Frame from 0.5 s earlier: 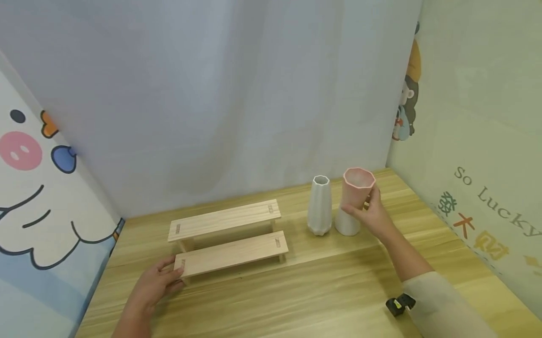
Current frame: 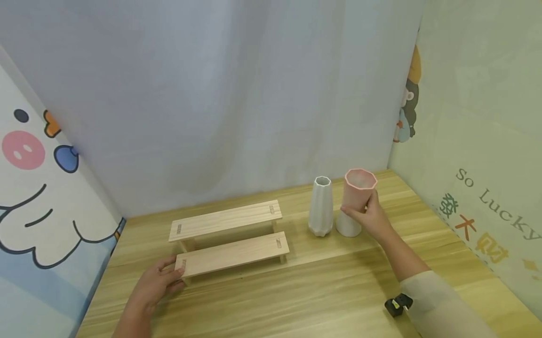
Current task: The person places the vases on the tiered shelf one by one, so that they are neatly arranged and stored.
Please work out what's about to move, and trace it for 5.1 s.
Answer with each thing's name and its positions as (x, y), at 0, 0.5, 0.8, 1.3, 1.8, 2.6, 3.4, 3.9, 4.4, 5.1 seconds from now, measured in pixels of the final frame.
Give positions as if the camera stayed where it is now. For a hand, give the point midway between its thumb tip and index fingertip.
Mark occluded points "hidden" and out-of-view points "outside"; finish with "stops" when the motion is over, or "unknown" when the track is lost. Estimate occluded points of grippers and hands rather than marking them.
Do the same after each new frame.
pink and white gradient vase: (355, 202) (355, 202) (356, 203) (359, 204) (358, 210) (339, 219) (309, 224) (291, 222) (274, 223) (255, 225)
right hand: (345, 194) (345, 194) (346, 194) (349, 196) (346, 201) (326, 211) (297, 216) (280, 214) (265, 215) (248, 217)

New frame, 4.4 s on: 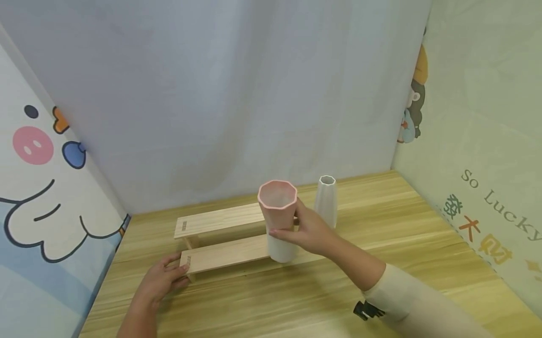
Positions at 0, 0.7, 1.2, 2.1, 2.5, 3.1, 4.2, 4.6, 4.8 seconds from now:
pink and white gradient vase: (279, 221) (261, 223) (250, 224) (227, 222) (217, 224) (206, 224) (197, 229) stops
right hand: (270, 213) (253, 215) (243, 216) (223, 215) (213, 216) (202, 218) (192, 219) stops

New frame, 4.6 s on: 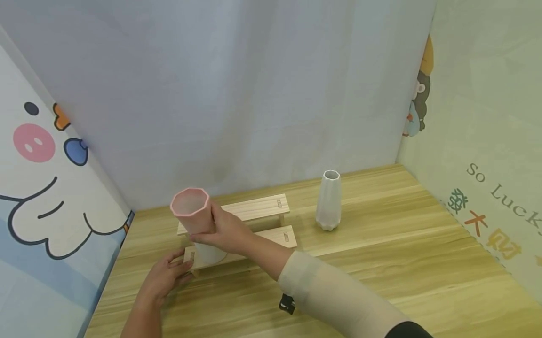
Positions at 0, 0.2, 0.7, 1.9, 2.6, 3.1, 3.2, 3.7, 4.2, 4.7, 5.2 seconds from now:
right hand: (195, 217) (195, 217) (196, 220) (230, 210) (266, 211) (288, 215) (291, 217) (311, 217) (329, 211) (341, 201) (335, 195)

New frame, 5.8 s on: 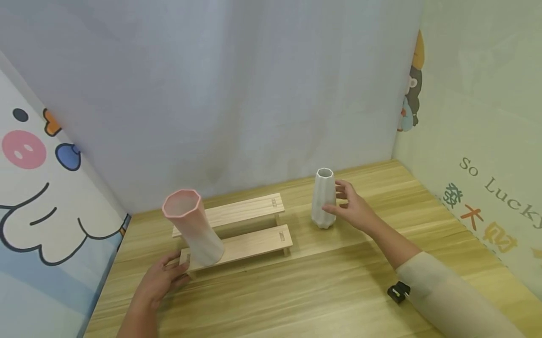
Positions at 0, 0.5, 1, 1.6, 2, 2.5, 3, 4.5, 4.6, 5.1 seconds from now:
white ribbed vase: (324, 198) (324, 198) (324, 199) (324, 198) (324, 198) (325, 197) (323, 196) (292, 203) (289, 204) (275, 206)
right hand: (322, 191) (317, 192) (316, 193) (314, 193) (314, 193) (315, 192) (314, 191) (282, 200) (279, 201) (267, 205)

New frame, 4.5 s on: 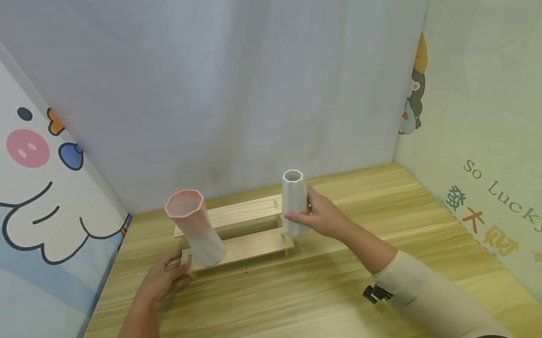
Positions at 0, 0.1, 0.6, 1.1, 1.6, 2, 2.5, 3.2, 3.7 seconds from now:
white ribbed vase: (295, 204) (292, 205) (278, 207) (271, 209) (266, 212) stops
right hand: (284, 201) (282, 202) (270, 206) (263, 208) (257, 209) stops

